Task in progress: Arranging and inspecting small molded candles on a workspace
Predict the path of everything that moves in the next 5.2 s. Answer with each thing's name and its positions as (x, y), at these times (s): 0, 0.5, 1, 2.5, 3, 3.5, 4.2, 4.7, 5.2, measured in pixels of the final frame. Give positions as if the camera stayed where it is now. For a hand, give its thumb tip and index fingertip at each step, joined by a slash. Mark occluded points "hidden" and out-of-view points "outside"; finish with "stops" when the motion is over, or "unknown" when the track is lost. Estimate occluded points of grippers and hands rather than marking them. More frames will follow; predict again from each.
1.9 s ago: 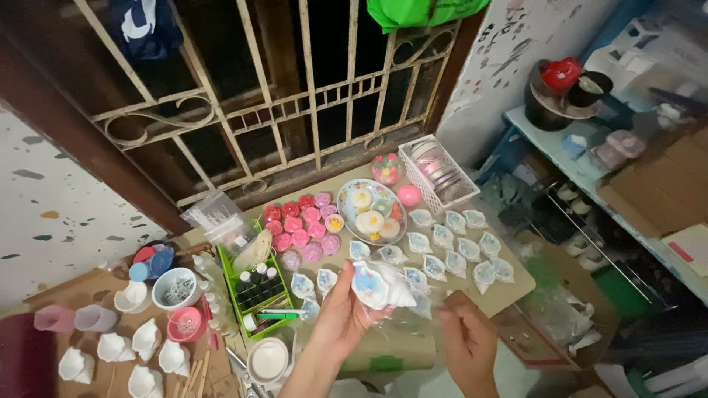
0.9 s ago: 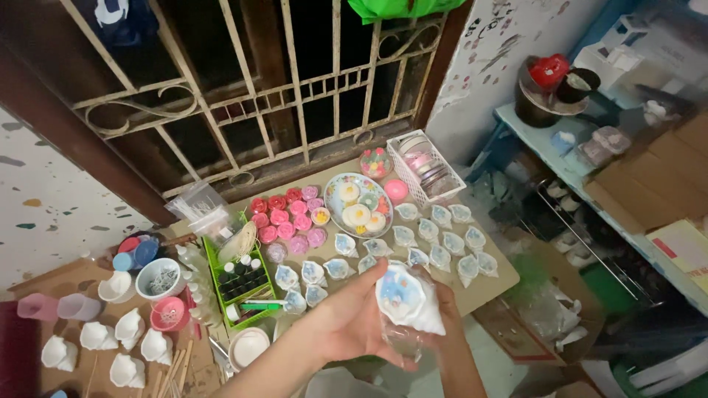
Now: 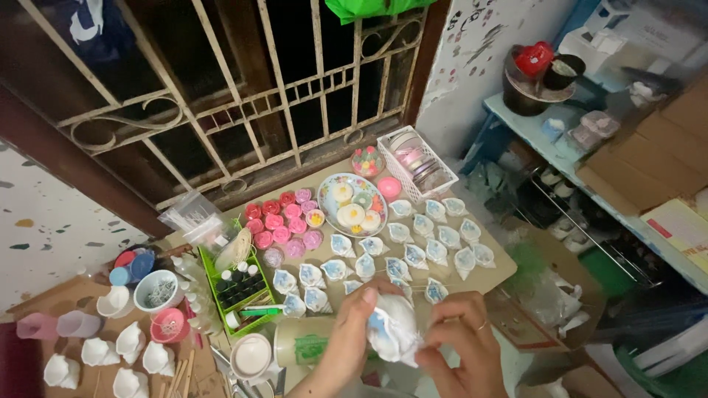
white and blue shell candle: (394, 328) (390, 349) (390, 347) (395, 274) (390, 305) (390, 285) (375, 282) (377, 290) (385, 311)
left hand: (371, 292)/(400, 299) (365, 322)/(402, 328) (380, 331)/(420, 314) (377, 258)/(388, 249) (391, 266)/(411, 273) (374, 252)/(390, 261) (354, 260)/(372, 259) (356, 253)/(387, 269) (367, 272)/(399, 295)
right hand: (415, 354)/(426, 351) (444, 316)/(455, 318) (408, 303)/(400, 300) (384, 295)/(408, 259) (391, 328)/(390, 270) (413, 306)/(420, 290) (427, 297)/(430, 295) (390, 345)/(409, 304) (424, 310)/(433, 306)

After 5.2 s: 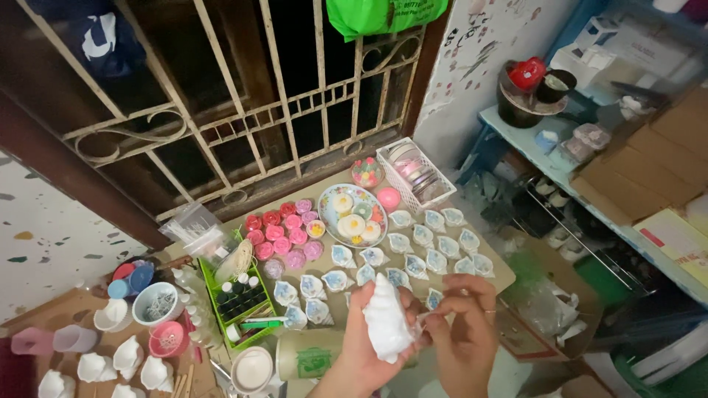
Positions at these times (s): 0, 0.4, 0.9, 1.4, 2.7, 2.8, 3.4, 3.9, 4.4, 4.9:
white and blue shell candle: (387, 320) (400, 324) (398, 323) (401, 345) (369, 277) (362, 275) (323, 244) (314, 264) stops
roll of plastic wrap: (314, 355) (314, 355) (314, 355) (314, 355) (314, 355) (314, 355) (314, 355) (314, 355) (273, 289) (283, 312)
left hand: (368, 282)/(400, 304) (389, 295)/(416, 304) (384, 295)/(406, 290) (384, 327)/(413, 323) (358, 261)/(353, 265) (348, 268)/(348, 271) (315, 278)/(292, 260) (256, 334)/(254, 326) (285, 355)/(274, 348) (290, 350)/(280, 347)
right hand: (425, 318)/(434, 313) (417, 319)/(428, 315) (425, 336)/(424, 323) (433, 313)/(437, 317) (370, 296)/(361, 257) (361, 293)/(361, 242) (322, 249)/(329, 235) (318, 273)/(315, 258) (390, 305)/(388, 297) outside/(346, 397)

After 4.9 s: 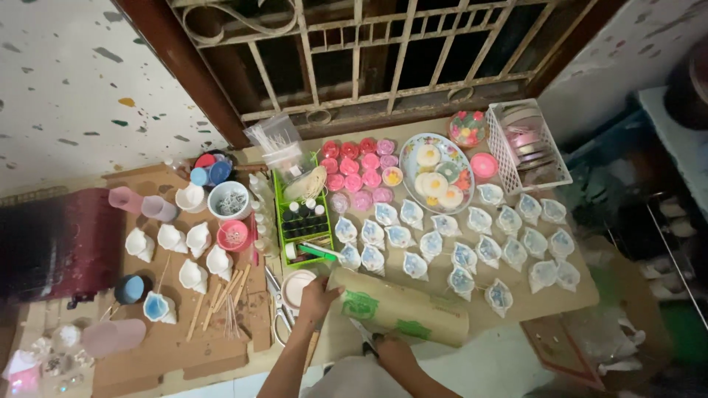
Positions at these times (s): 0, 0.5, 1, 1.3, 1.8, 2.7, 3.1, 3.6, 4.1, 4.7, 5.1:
roll of plastic wrap: (398, 308) (397, 316) (392, 327) (390, 325) (393, 328) (403, 334) (404, 321) (410, 314) (400, 320) (394, 316) (380, 302)
black-handled scissors: (371, 341) (452, 387) (459, 340) (378, 331) (367, 326) (483, 277) (494, 249) (497, 248) (498, 255) stops
left hand: (341, 290)/(332, 282) (331, 311)/(324, 300) (334, 309)/(324, 303) (337, 308)/(325, 304) (338, 306)/(327, 291) (365, 318)/(372, 309) (364, 322)/(376, 311) (376, 335)/(382, 328) (383, 355)/(389, 347) (390, 334)/(391, 331) (388, 329)/(392, 324)
right hand: (380, 351)/(378, 346) outside/(459, 385) (456, 359)/(473, 349) (383, 347)/(386, 326) (385, 339)/(382, 319) (479, 290)/(490, 291) (485, 257)/(497, 269) (488, 257)/(503, 260) (456, 311)/(454, 319) (391, 277)/(393, 258) (369, 267)/(383, 240)

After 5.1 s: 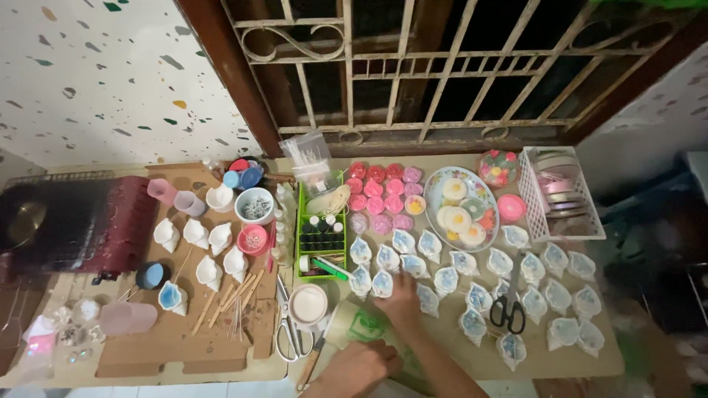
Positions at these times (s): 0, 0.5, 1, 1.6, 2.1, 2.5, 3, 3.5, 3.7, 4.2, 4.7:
white and blue shell candle: (382, 284) (439, 305) (462, 335) (463, 320) (438, 295) (397, 308) (378, 326) (376, 346) (375, 345) (380, 345) (382, 344)
roll of plastic wrap: (382, 341) (400, 364) (403, 373) (403, 377) (402, 376) (409, 378) stops
left hand: (387, 370)/(391, 365) (387, 370)/(388, 369) (385, 369)/(387, 366) (388, 361)/(385, 359) (390, 358)/(392, 356) (394, 350)/(391, 349) (399, 335)/(400, 335) (393, 323)/(383, 320) (376, 335)/(372, 330) (381, 321)/(383, 324) (389, 316)/(392, 315)
right hand: (377, 297)/(395, 272) (418, 319)/(458, 277) (430, 344)/(493, 306) (481, 344)/(445, 291) (424, 311)/(437, 282) (414, 302)/(410, 305) (411, 315)/(393, 310) (388, 353)/(383, 314) (390, 350)/(384, 315) (392, 350)/(382, 311) (395, 357)/(393, 303)

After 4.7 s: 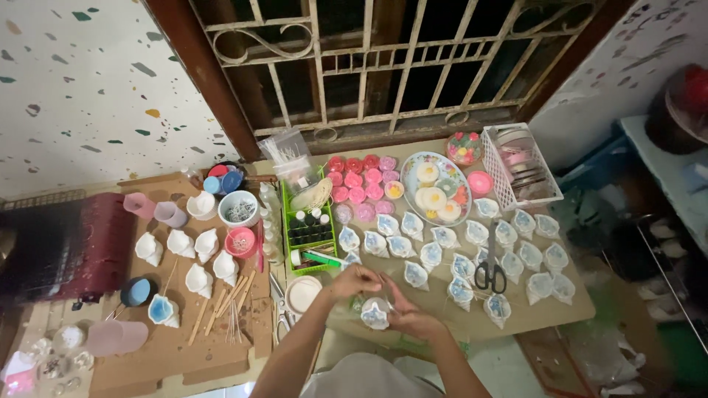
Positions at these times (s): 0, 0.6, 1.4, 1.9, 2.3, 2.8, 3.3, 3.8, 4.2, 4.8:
white and blue shell candle: (376, 313) (382, 310) (379, 306) (377, 295) (377, 294) (376, 294) (376, 287) (375, 283) (376, 279) (371, 262)
black-handled scissors: (490, 266) (490, 266) (502, 262) (504, 258) (488, 310) (474, 328) (451, 333) (436, 339) (418, 341) (358, 363)
left hand: (379, 289)/(381, 288) (370, 302)/(377, 283) (375, 298)/(377, 290) (371, 285)/(369, 280) (372, 286)/(376, 281) (370, 286)/(375, 281) (369, 277)/(373, 273) (368, 271)/(368, 266) (369, 268)/(371, 263) (358, 248)/(367, 250)
right hand: (389, 322)/(382, 275) (395, 315)/(387, 302) (486, 274)/(495, 273) (493, 272)/(509, 272) (494, 340)/(493, 307) (483, 345)/(468, 312) (458, 350)/(456, 317) (444, 362)/(446, 323) (426, 365)/(427, 329) (376, 376)/(371, 354)

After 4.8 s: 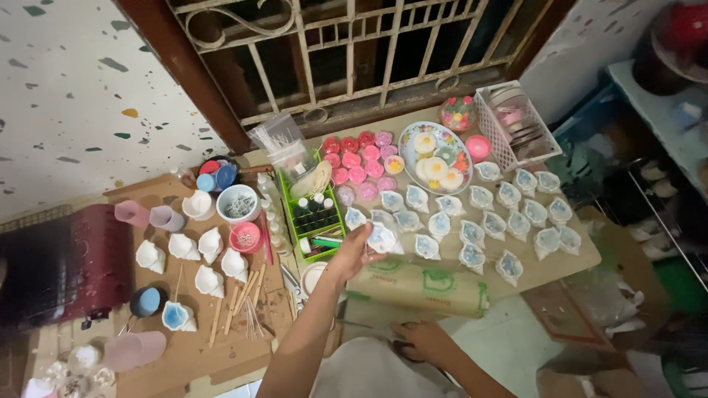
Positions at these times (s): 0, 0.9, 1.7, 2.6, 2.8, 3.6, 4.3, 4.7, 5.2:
white and blue shell candle: (382, 238) (415, 243) (448, 256) (470, 295) (477, 286) (493, 312) (468, 286) (461, 267) (463, 238)
left hand: (368, 225)/(375, 226) (383, 226)/(409, 229) (411, 230)/(443, 232) (448, 262)/(467, 270) (459, 261)/(477, 259) (483, 311)/(491, 285) (470, 266)/(493, 267) (444, 239)/(458, 249) (441, 232)/(445, 229)
right hand: (400, 347)/(392, 326) (448, 295)/(451, 253) (523, 276)/(521, 288) (511, 283)/(521, 266) (527, 320)/(517, 291) (507, 269)/(514, 277) (467, 280)/(452, 260) (451, 281)/(442, 272) (456, 267)/(501, 213)

